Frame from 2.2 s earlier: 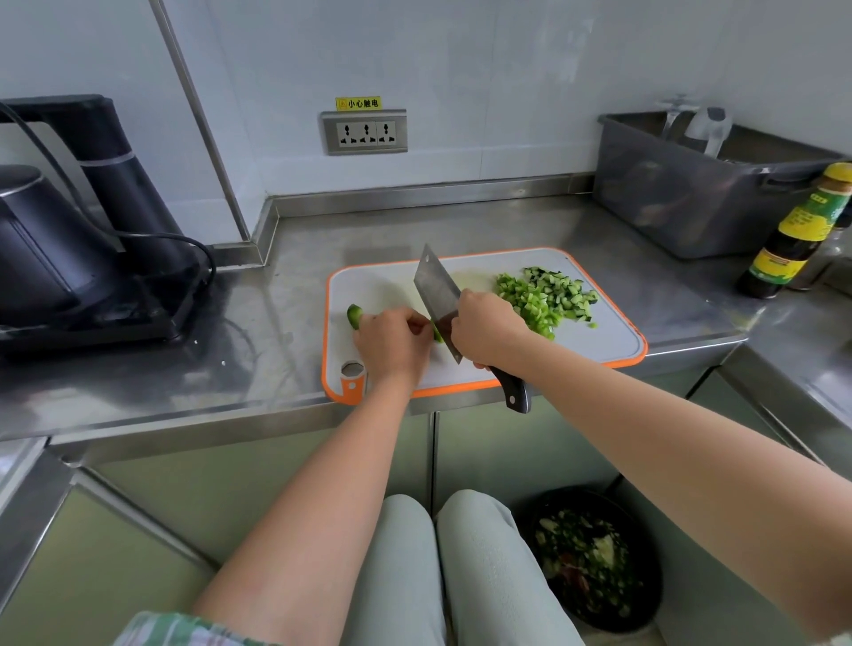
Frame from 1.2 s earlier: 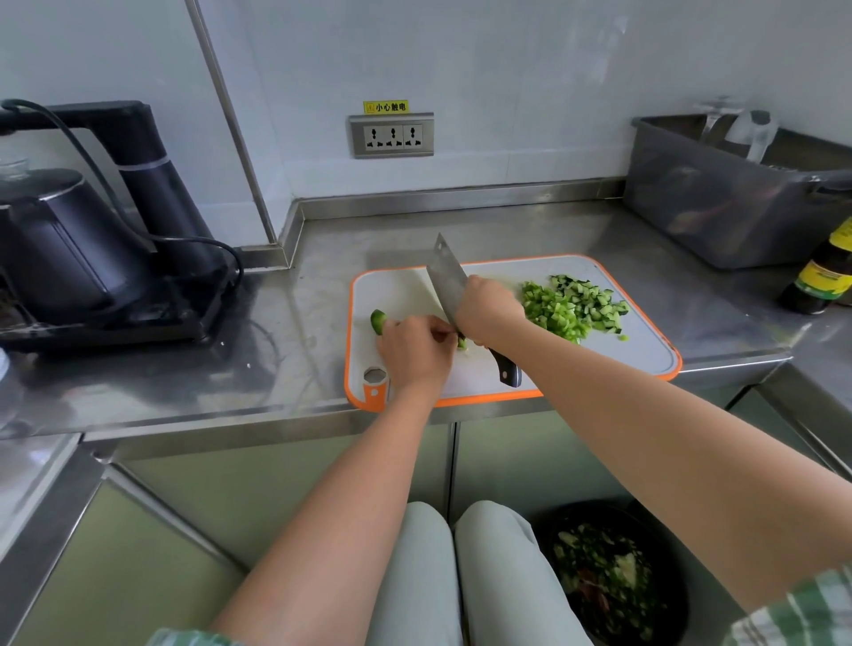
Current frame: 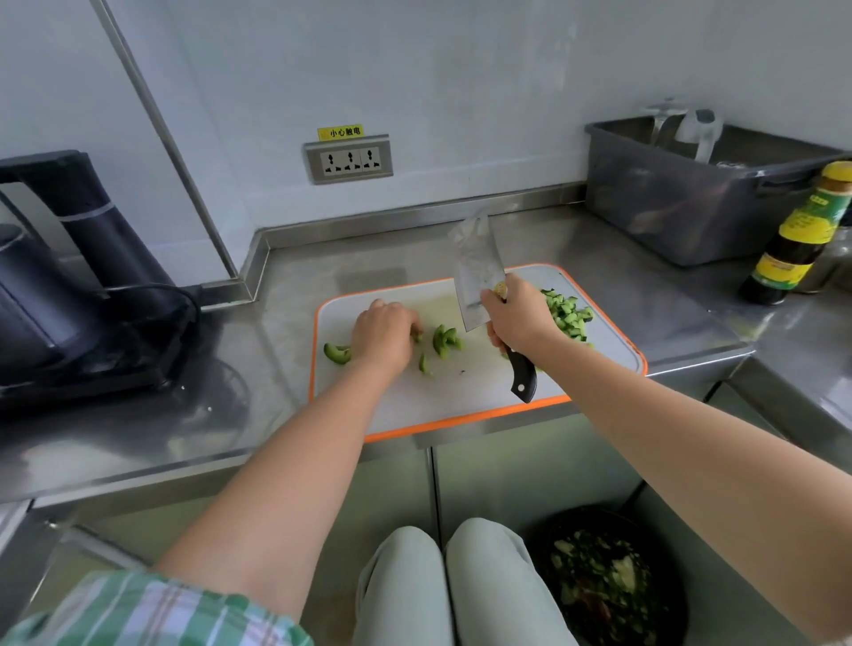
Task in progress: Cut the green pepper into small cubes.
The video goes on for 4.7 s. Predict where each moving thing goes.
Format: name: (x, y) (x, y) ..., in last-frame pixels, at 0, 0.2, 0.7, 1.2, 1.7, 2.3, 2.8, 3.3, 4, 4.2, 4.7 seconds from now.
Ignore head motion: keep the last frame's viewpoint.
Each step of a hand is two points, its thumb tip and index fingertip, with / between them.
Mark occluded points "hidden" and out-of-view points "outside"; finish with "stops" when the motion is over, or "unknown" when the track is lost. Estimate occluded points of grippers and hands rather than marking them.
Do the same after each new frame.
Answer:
steel cleaver with black handle: (485, 290) (485, 291) (493, 292) (473, 304) (470, 314) (457, 332) (460, 319) (452, 324) (441, 323) (455, 325) (439, 329)
left hand: (403, 329)/(422, 324) (416, 338)/(422, 336) (418, 369)/(466, 331) (434, 354)/(433, 337) (450, 350)/(441, 341) (442, 354)/(440, 352) (435, 354)/(439, 357) (435, 358)/(438, 358) stops
right hand: (491, 293)/(492, 300) (491, 292)/(494, 301) (501, 297)/(504, 306) (489, 307)/(495, 315) (489, 313)/(496, 322) (489, 340)/(486, 342) (486, 322)/(484, 319) (473, 324)/(479, 327) (458, 333)/(462, 325) (480, 336)/(477, 328) (457, 340)/(459, 336)

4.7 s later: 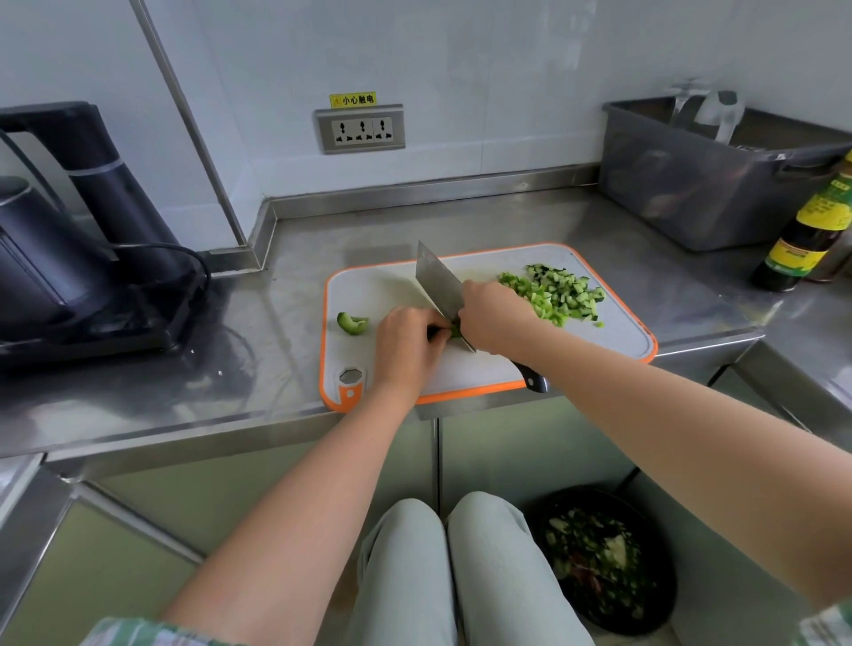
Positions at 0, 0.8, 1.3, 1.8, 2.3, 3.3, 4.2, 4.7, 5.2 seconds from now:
steel cleaver with black handle: (453, 302) (461, 305) (467, 293) (451, 302) (457, 301) (456, 300) (452, 297) stops
left hand: (442, 333)/(451, 331) (440, 333)/(448, 331) (439, 332)/(447, 330) (436, 336)/(446, 337) (438, 328)/(447, 329) (444, 334)/(434, 322) (434, 337)/(430, 322) (431, 338)/(437, 330) (430, 335)/(427, 322)
right hand: (470, 313)/(472, 310) (486, 311)/(487, 310) (490, 302)/(490, 296) (470, 317)/(473, 307) (476, 298)/(483, 303) (473, 298)/(482, 300) (476, 304)/(479, 302) (463, 314)/(466, 312) (471, 307)/(473, 306)

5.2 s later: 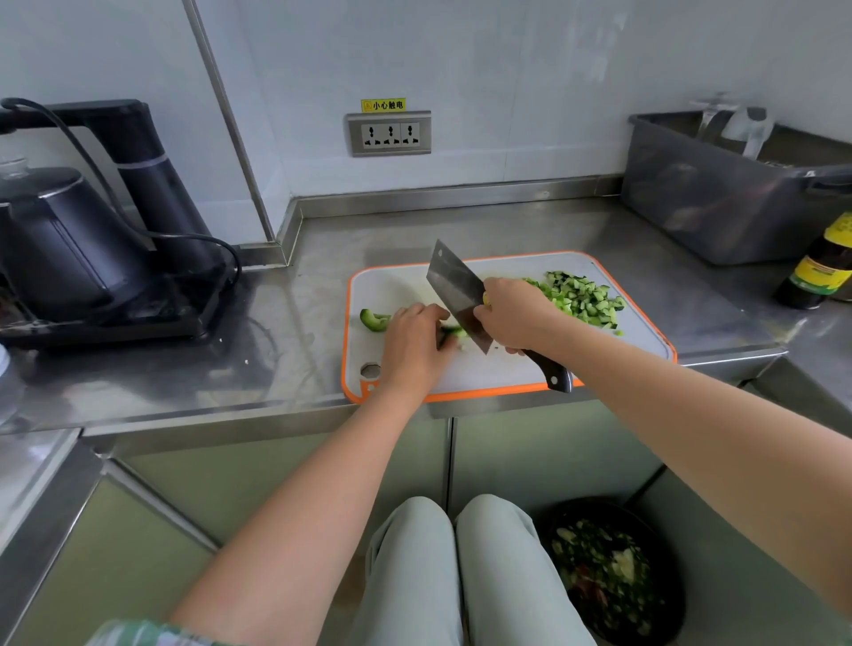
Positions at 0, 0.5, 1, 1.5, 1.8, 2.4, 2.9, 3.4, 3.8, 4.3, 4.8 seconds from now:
left hand: (450, 336)/(446, 323) (451, 338)/(443, 324) (442, 345)/(439, 351) (451, 337)/(435, 322) (442, 336)/(442, 334) (443, 338)/(444, 339) (446, 333)/(444, 317) (435, 339)/(433, 346) (448, 329)/(441, 337) (448, 340)/(443, 344) (443, 341)/(446, 345)
right hand: (491, 310)/(494, 309) (482, 304)/(488, 307) (480, 324)/(480, 319) (479, 308)/(483, 313) (467, 301)/(476, 305) (472, 313)/(479, 316) (483, 292)/(492, 297) (477, 324)/(480, 320) (489, 303)/(492, 303) (486, 299)/(489, 303) (479, 301)/(485, 305)

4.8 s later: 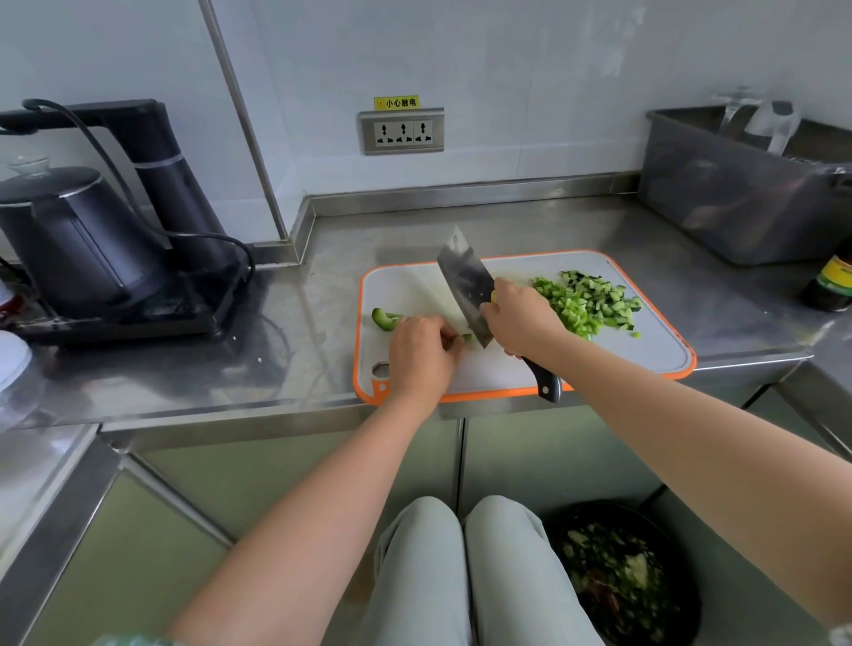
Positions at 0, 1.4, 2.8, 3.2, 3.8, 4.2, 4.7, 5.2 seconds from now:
steel cleaver with black handle: (477, 298) (467, 305) (489, 327) (499, 315) (507, 319) (488, 321) (487, 317) (492, 310)
curved green pepper piece: (385, 320) (385, 320) (433, 322) (431, 323) (456, 332) stops
left hand: (455, 341)/(458, 345) (454, 336)/(457, 341) (424, 333)/(438, 315) (426, 334)/(435, 316) (451, 343)/(456, 322) (447, 328)/(451, 314) (449, 326)/(448, 319) (455, 324)/(449, 322)
right hand: (492, 301)/(498, 305) (486, 306)/(493, 309) (503, 332)/(511, 342) (519, 317)/(521, 320) (527, 320)/(531, 324) (507, 318)/(517, 324) (504, 313)/(513, 318) (509, 306)/(520, 310)

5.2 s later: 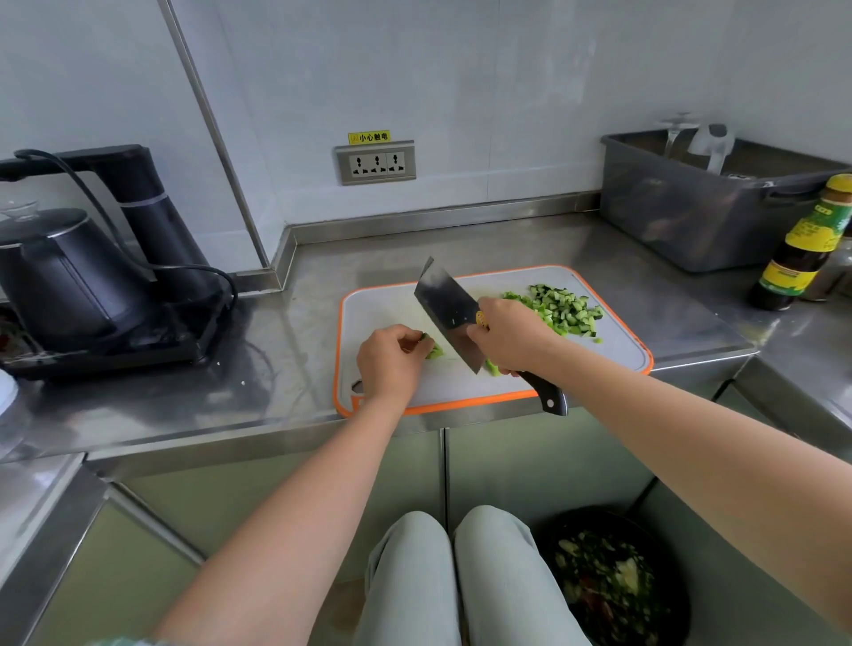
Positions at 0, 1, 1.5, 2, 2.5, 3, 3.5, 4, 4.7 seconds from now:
steel cleaver with black handle: (461, 324) (444, 339) (432, 317) (444, 328) (438, 333) (446, 315) (442, 324) (434, 327) (421, 326)
left hand: (429, 339)/(423, 337) (428, 341)/(425, 340) (422, 345)/(425, 341) (426, 343)/(424, 342) (425, 342)/(424, 342) (422, 341)/(421, 341) (421, 339)/(423, 344) (419, 341)/(422, 346) (419, 339)/(420, 355)
right hand: (476, 319)/(486, 323) (468, 347)/(469, 345) (453, 332)/(456, 321) (465, 330)/(469, 331) (461, 343)/(462, 345) (464, 322)/(468, 313) (456, 329)/(460, 331) (458, 349)/(456, 341) (446, 345)/(443, 342)

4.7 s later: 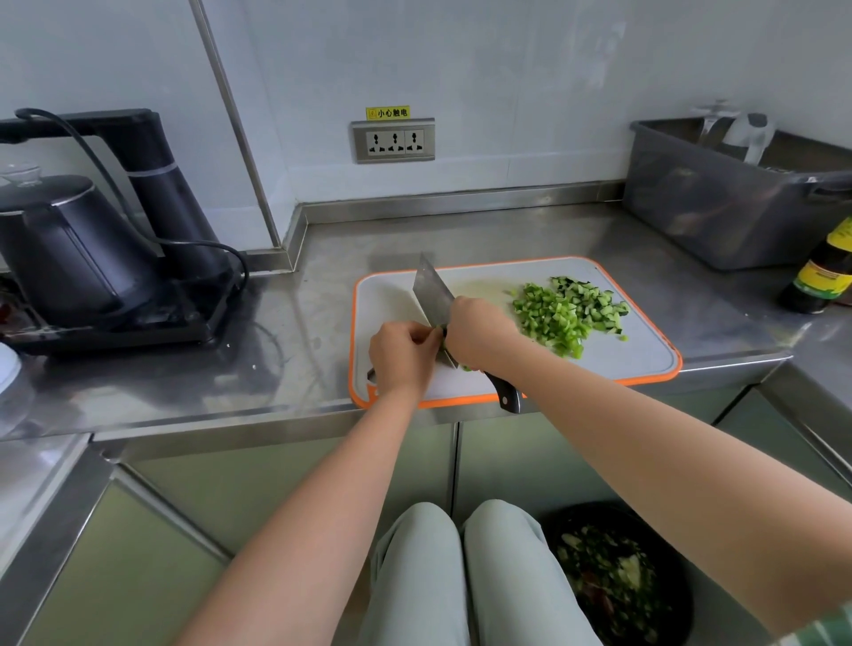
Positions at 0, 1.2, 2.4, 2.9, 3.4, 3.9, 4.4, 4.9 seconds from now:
steel cleaver with black handle: (442, 316) (516, 283) (525, 289) (539, 287) (526, 290) (539, 275) (545, 277) (480, 269)
curved green pepper piece: (441, 345) (477, 333) (476, 300) (441, 310) stops
left hand: (438, 329)/(440, 346) (445, 336)/(470, 326) (452, 311)/(461, 305) (487, 346)/(503, 342) (474, 330)/(473, 331) (494, 346)/(509, 337) (469, 307)/(472, 306) (452, 248)/(457, 280)
right hand: (468, 336)/(464, 333) (524, 286)/(521, 296) (529, 288)/(533, 298) (543, 284)/(545, 294) (531, 289)/(536, 300) (543, 280)/(544, 291) (549, 284)/(549, 294) (509, 301)/(500, 280)

